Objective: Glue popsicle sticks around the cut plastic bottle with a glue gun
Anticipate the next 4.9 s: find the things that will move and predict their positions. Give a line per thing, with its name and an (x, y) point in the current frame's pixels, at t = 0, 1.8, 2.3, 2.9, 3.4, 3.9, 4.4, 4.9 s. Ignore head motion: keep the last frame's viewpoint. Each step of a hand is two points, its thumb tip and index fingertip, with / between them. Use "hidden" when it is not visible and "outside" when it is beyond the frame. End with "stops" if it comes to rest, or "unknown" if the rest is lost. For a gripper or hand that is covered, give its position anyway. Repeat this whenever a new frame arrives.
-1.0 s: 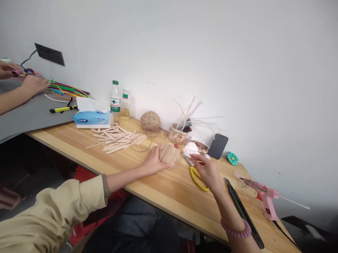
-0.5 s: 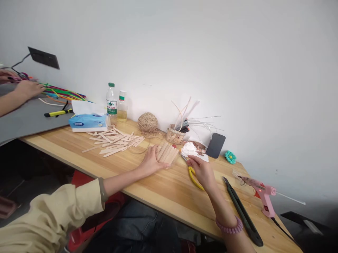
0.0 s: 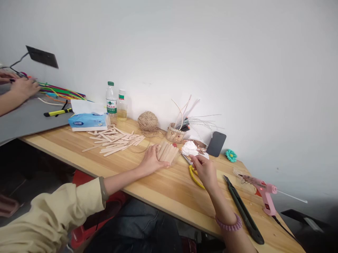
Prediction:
cut clear plastic bottle with glued sticks: (167, 153) (166, 156) (167, 158) (167, 158) (174, 163) (190, 187) (191, 191) (192, 191)
pink hot glue gun: (264, 190) (264, 190) (264, 190) (268, 191) (271, 197) (281, 213) (278, 214) (275, 215)
left hand: (169, 164)/(159, 145) (166, 167)/(156, 140) (164, 163)/(156, 136) (163, 160)/(161, 136) (175, 162)/(174, 161) (197, 184)/(192, 181) (199, 189)/(196, 186) (199, 189)/(194, 186)

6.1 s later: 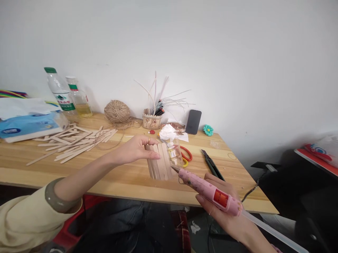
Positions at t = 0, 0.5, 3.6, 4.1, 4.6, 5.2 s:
cut clear plastic bottle with glued sticks: (164, 160) (162, 155) (141, 148) stops
pink hot glue gun: (211, 193) (210, 195) (227, 152) stops
wooden popsicle stick: hidden hidden hidden hidden (110, 129) (138, 142)
left hand: (162, 157)/(165, 155) (159, 153)/(164, 149) (107, 135)/(110, 137) (107, 134)/(110, 135) (106, 132)/(107, 134) (136, 148)/(139, 150)

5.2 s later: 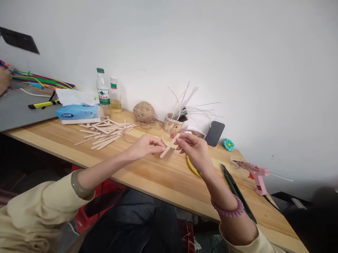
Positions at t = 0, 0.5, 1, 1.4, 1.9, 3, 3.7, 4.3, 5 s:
wooden popsicle stick: (170, 145) (178, 156) (175, 159) (149, 167) (144, 154) stops
left hand: (165, 150)/(166, 152) (162, 143)/(166, 143) (163, 145)/(174, 144) (114, 133)/(113, 135) unknown
right hand: (176, 139)/(174, 137) (184, 152)/(181, 152) (181, 153)/(180, 154) (160, 175)/(155, 177) (169, 165)/(165, 165) (185, 156)/(183, 157) (177, 156)/(177, 159) (177, 152)/(177, 153) (176, 151)/(175, 151)

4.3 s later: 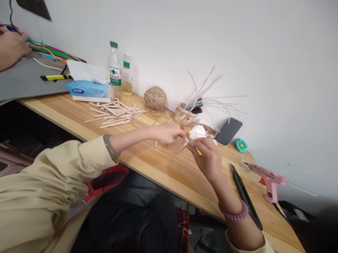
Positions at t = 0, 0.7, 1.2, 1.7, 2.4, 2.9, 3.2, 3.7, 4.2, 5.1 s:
cut clear plastic bottle with glued sticks: (176, 143) (176, 143) (176, 144) (178, 144) (178, 144) (179, 143) (186, 132) (188, 137) (188, 136) (190, 133)
left hand: (175, 141)/(184, 142) (177, 141)/(182, 142) (176, 140)/(181, 143) (184, 144)/(179, 144) (184, 144)/(178, 144) (184, 141)/(178, 142) (188, 132)/(184, 129) (194, 134)/(190, 134) (194, 135)/(189, 133) (197, 139)/(190, 136)
right hand: (189, 145)/(188, 146) (188, 143)/(187, 144) (188, 142)/(186, 143) (187, 141)/(186, 141) (185, 142)/(188, 145) (186, 140)/(188, 142) (203, 135)/(204, 128) (199, 136)/(200, 130) (198, 137)/(199, 129) (202, 139)/(206, 123)

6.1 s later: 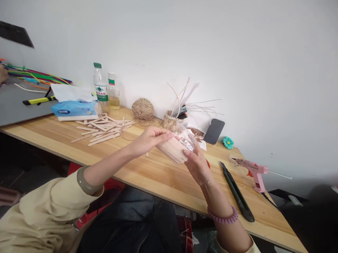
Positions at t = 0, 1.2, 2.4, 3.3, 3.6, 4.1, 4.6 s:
cut clear plastic bottle with glued sticks: (177, 144) (170, 158) (163, 149) (164, 148) (162, 147) (163, 147) hidden
left hand: (176, 135)/(178, 141) (175, 156)/(176, 153) (170, 151)/(164, 153) (161, 148)/(169, 143) (164, 144)/(165, 144) (166, 143)/(162, 146) unknown
right hand: (183, 148)/(187, 133) (177, 152)/(175, 144) (168, 146)/(171, 147) (170, 147)/(171, 148) (169, 145)/(165, 143) (168, 145)/(163, 145) (176, 140)/(171, 137)

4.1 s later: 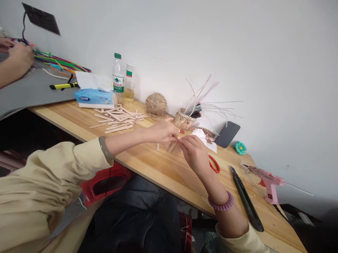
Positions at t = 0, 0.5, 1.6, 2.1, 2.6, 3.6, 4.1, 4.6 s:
cut clear plastic bottle with glued sticks: (175, 144) hidden (179, 144) (179, 144) (186, 138) (178, 164) (174, 168) hidden
right hand: (180, 143)/(175, 142) (190, 139)/(184, 135) (183, 146)/(185, 148) (185, 145)/(186, 148) (179, 139)/(181, 142) (188, 194)/(209, 129) (184, 199)/(204, 132) (202, 149)/(193, 138)

